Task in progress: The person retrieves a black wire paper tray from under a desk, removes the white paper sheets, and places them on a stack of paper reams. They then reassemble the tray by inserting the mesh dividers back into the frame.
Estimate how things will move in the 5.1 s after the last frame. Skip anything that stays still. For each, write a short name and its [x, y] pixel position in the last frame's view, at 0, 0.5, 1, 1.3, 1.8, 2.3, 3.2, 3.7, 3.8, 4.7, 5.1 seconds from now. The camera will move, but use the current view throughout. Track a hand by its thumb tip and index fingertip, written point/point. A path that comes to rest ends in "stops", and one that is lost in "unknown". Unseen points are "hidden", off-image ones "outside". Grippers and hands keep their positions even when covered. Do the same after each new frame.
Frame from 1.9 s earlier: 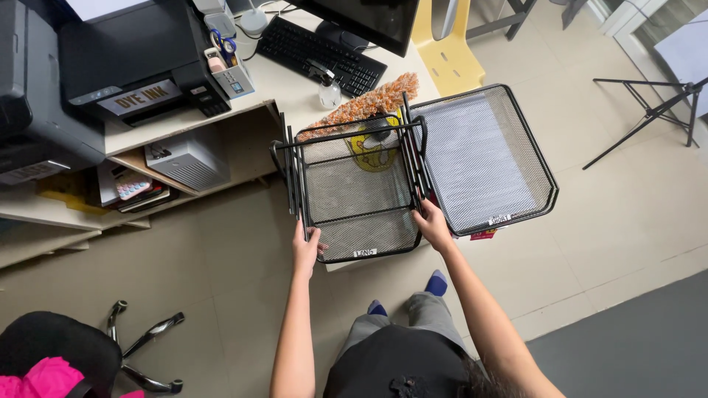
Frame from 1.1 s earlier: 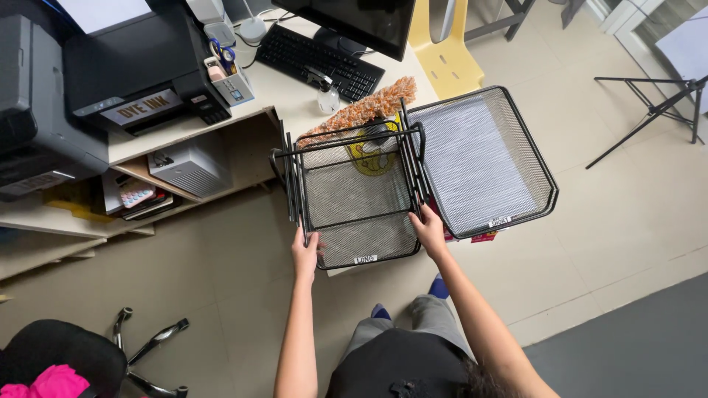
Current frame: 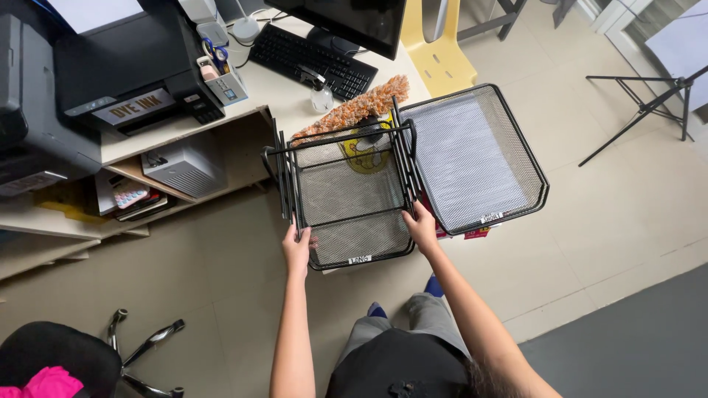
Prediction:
left hand: [310, 228]/[299, 213] [309, 236]/[296, 215] [310, 231]/[296, 215] [309, 231]/[301, 215] [309, 235]/[297, 217] [313, 229]/[304, 216] [300, 198]/[303, 205] [302, 200]/[304, 205] [302, 199]/[304, 204] [299, 200]/[302, 201] [300, 219]/[283, 213]
right hand: [402, 211]/[407, 197] [403, 219]/[407, 195] [400, 212]/[403, 203] [403, 212]/[404, 197] [403, 215]/[407, 194] [403, 230]/[411, 199] [324, 255]/[317, 224] [325, 260]/[320, 231] [327, 263]/[321, 233] [310, 249]/[311, 225] [363, 250]/[355, 229]

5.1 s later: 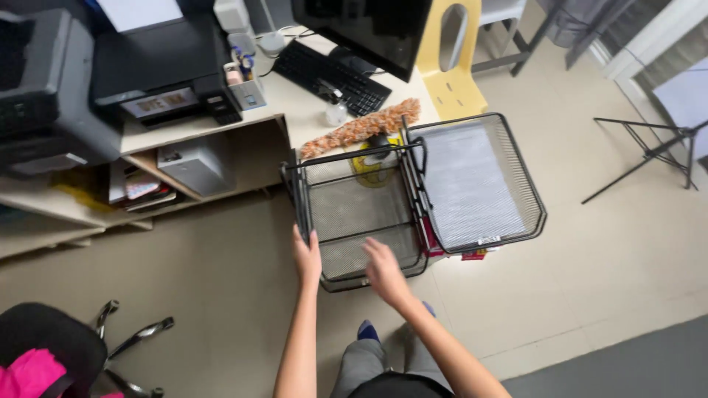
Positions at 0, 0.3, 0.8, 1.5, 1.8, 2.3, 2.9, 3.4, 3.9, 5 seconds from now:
black mesh tray labeled LONG: [362, 224] [376, 224] [384, 227] [393, 224] [387, 220] [386, 222] [387, 214] [376, 219] [370, 218] [367, 219]
left hand: [312, 230]/[296, 223] [377, 236]/[370, 242] [436, 172]/[424, 173] [434, 175]/[427, 175] [438, 172]/[412, 157] [433, 171]/[422, 152] [399, 215]/[400, 208] [327, 245]/[303, 232] [324, 234]/[310, 220] [308, 225]/[315, 228]
right hand: [370, 267]/[365, 245] [427, 239]/[430, 227] [426, 237]/[429, 233] [433, 241]/[436, 241] [423, 241]/[420, 233] [424, 246]/[420, 236] [433, 259]/[431, 253] [421, 225]/[438, 190] [415, 223]/[426, 186] [427, 207]/[416, 221]

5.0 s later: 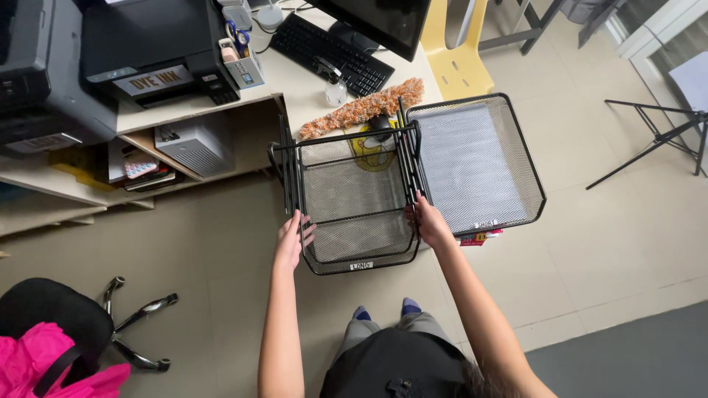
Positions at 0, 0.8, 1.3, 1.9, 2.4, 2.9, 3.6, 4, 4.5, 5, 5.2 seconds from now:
left hand: [295, 213]/[304, 215] [297, 220]/[308, 218] [311, 227]/[306, 217] [310, 229]/[308, 219] [313, 224]/[311, 227] [312, 227]/[312, 226] [310, 223]/[309, 225] [312, 225]/[311, 226] [309, 220]/[306, 213] [305, 198]/[305, 192] [306, 195]/[305, 191]
right hand: [419, 193]/[408, 207] [424, 200]/[411, 207] [403, 218]/[413, 196] [402, 216]/[404, 202] [403, 212]/[403, 203] [405, 213]/[405, 206] [402, 209]/[404, 200] [403, 211]/[405, 202] [398, 218]/[412, 197] [319, 250]/[315, 249] [300, 248]/[310, 207]

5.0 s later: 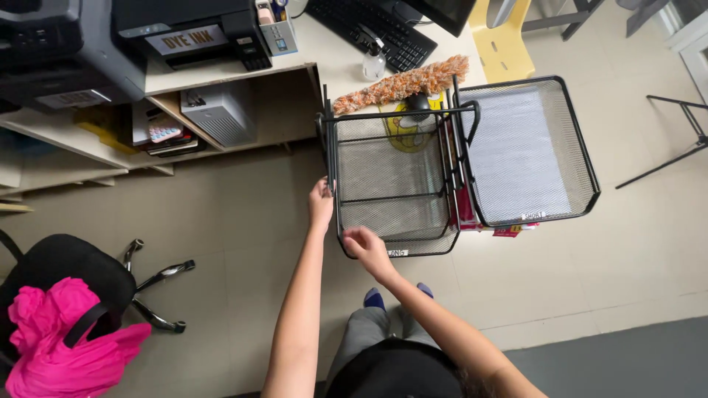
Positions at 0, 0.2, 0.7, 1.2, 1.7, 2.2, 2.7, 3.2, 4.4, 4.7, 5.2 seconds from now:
black mesh tray labeled LONG: [393, 192] [388, 193] [387, 190] [385, 202] [378, 207] [379, 213] [388, 213] [392, 217] [384, 203] [381, 202] [383, 212]
black wire tray rack: [394, 164] [389, 162] [390, 158] [387, 160] [381, 169] [375, 176] [384, 172] [387, 174] [383, 160] stops
left hand: [332, 184]/[332, 177] [333, 180]/[332, 176] [324, 177]/[327, 170] [323, 178]/[327, 174] [344, 223]/[342, 214] [447, 182]/[426, 155] [456, 167]/[443, 141] [461, 169]/[447, 145] [337, 206]/[323, 187] [332, 206]/[326, 194] [336, 218]/[329, 203]
right hand: [347, 240]/[342, 239] [326, 235]/[341, 194] [336, 229]/[338, 199] [337, 250]/[336, 218] [423, 231]/[427, 210] [435, 212]/[442, 204] [441, 208]/[443, 213] [446, 211]/[448, 215] [321, 148]/[321, 136] [317, 145]/[318, 130] [318, 144]/[319, 130]

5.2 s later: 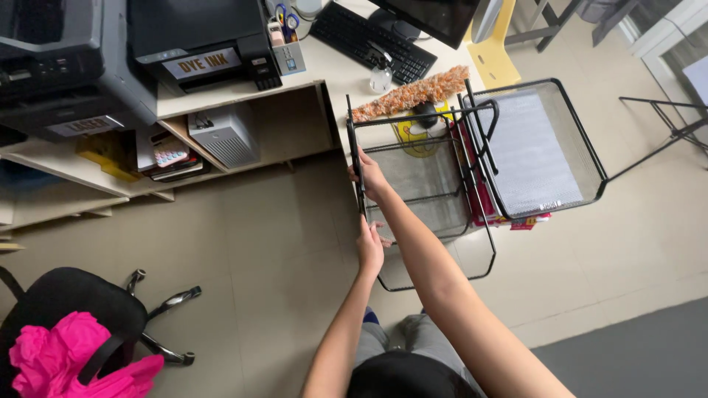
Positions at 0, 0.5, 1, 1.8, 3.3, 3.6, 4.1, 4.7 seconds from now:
black mesh tray labeled LONG: [423, 217] [423, 221] [417, 228] [412, 222] [442, 222] [433, 224] [435, 219] [436, 263]
black wire tray rack: [416, 167] [417, 170] [411, 176] [393, 173] [430, 170] [430, 170] [427, 163] [416, 164]
left hand: [376, 226]/[367, 212] [375, 229]/[367, 214] [416, 223]/[414, 210] [463, 159]/[449, 144] [373, 228]/[371, 221] [381, 221]/[361, 207] [384, 214]/[371, 198] [382, 255]/[371, 238]
right hand: [353, 156]/[351, 143] [354, 156]/[350, 144] [475, 218]/[474, 205] [462, 206]/[466, 210] [468, 225]/[469, 207] [383, 174]/[373, 172] [364, 157]/[361, 147] [367, 169]/[360, 161]

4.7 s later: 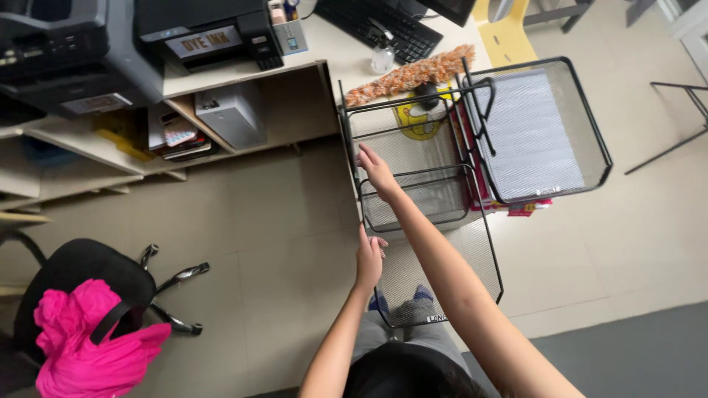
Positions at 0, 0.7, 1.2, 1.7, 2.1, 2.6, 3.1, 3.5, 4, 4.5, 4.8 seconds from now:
black mesh tray labeled LONG: [429, 249] [454, 265] [553, 234] [555, 151] [519, 143] [527, 140] [537, 131] stops
left hand: [375, 239]/[365, 222] [400, 247]/[397, 230] [500, 207]/[498, 190] [528, 170]/[520, 147] [520, 174]/[514, 150] [509, 177]/[508, 152] [479, 195]/[480, 185] [375, 224]/[361, 216] [374, 207]/[362, 192] stops
right hand: [361, 151]/[356, 143] [528, 267]/[535, 247] [649, 281]/[657, 265] [642, 175]/[630, 171] [608, 152]/[622, 139] [619, 160]/[634, 133] [507, 220]/[498, 210] [464, 217]/[467, 205] [466, 204]/[470, 198] [465, 197]/[473, 178] [460, 191]/[469, 178]

